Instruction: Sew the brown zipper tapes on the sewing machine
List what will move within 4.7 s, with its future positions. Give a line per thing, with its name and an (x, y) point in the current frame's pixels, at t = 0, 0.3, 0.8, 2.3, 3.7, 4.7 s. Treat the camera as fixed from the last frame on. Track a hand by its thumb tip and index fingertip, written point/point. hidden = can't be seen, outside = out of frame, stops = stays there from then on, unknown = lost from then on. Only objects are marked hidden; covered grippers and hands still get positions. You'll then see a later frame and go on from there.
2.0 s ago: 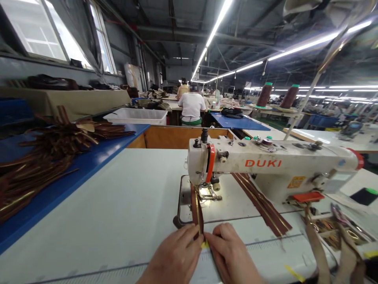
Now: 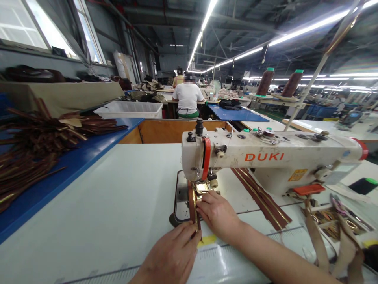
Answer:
brown zipper tape: (194, 209) (194, 210) (194, 210) (193, 201) (191, 196) (191, 192)
left hand: (195, 247)/(207, 236) (195, 248)/(206, 239) (194, 247)/(204, 239) (190, 237)/(199, 225) (191, 209)/(195, 201) (189, 199)/(194, 191)
right hand: (198, 208)/(201, 212) (199, 209)/(200, 216) (198, 208)/(201, 215) (200, 231)/(200, 230) (199, 205)/(198, 206) (201, 201)/(200, 204)

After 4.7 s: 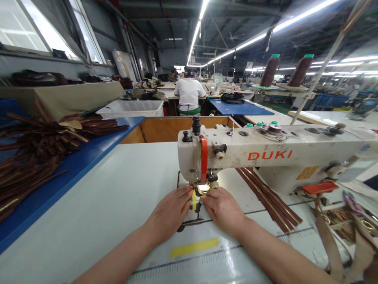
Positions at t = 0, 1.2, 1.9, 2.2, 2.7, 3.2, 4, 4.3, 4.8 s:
brown zipper tape: (194, 190) (163, 192) (192, 265) (131, 252) (110, 255) (123, 245) (132, 241) (133, 241) (135, 240)
left hand: (190, 199)/(195, 191) (168, 217)/(172, 220) unknown

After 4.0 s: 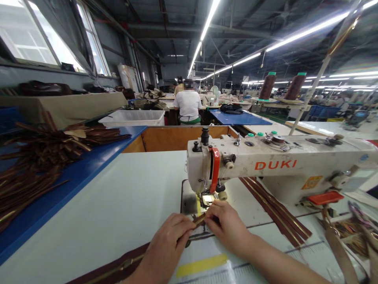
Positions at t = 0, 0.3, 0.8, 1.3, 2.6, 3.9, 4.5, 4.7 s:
brown zipper tape: (136, 258) (138, 258) (139, 257) (202, 269) (205, 272) (207, 263) stops
left hand: (189, 229)/(198, 230) (193, 233)/(204, 228) (186, 233)/(199, 228) (200, 243)/(208, 246) (197, 235)/(206, 222) (199, 222)/(208, 212) (198, 220)/(206, 216) (198, 220)/(206, 218)
right hand: (208, 220)/(208, 225) (209, 220)/(209, 224) (209, 221)/(209, 225) (206, 217)/(205, 221) (206, 238)/(208, 243) (206, 225)/(207, 228) stops

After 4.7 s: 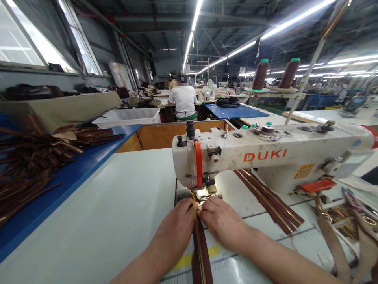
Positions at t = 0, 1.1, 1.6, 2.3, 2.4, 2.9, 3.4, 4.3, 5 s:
brown zipper tape: (201, 252) (202, 247) (202, 246) (203, 249) (203, 249) (202, 246) (203, 249) (205, 264) (205, 262)
left hand: (192, 215)/(200, 212) outside/(216, 269) (210, 276)/(212, 253) (208, 276)/(214, 256) (208, 274)/(214, 253) (207, 278)/(216, 263) (199, 274)/(212, 256) (202, 251)/(209, 242) (200, 254)/(207, 241)
right hand: (200, 219)/(201, 222) (212, 246)/(210, 252) (213, 245)/(207, 255) (215, 244)/(204, 252) (215, 246)/(206, 254) (212, 248)/(207, 257) (211, 259)/(205, 254) (213, 255)/(210, 254) (213, 256)/(209, 254)

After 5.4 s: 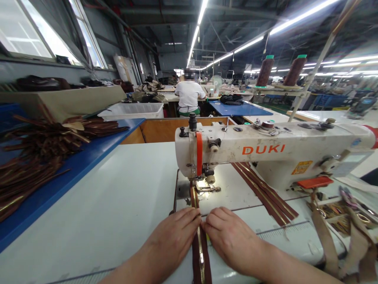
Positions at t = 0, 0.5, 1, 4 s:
brown zipper tape: (200, 241) (197, 230) (194, 226) (264, 180)
left hand: (197, 231)/(203, 222) (193, 209)/(199, 200) (193, 208)/(198, 199) unknown
right hand: (207, 235)/(204, 234) (202, 209)/(201, 209) (203, 202)/(199, 200) (278, 191)/(274, 189)

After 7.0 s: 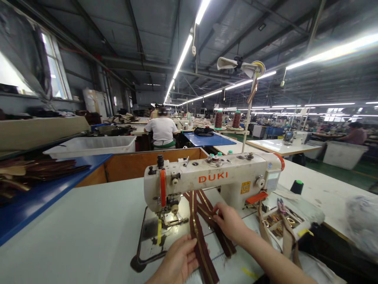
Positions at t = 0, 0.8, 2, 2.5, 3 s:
brown zipper tape: (198, 237) (199, 239) outside (164, 281) (134, 267)
brown zipper tape: (213, 217) (210, 214) (223, 220) stops
right hand: (217, 217)/(213, 216) (209, 222)/(202, 215) (202, 268)/outside unknown

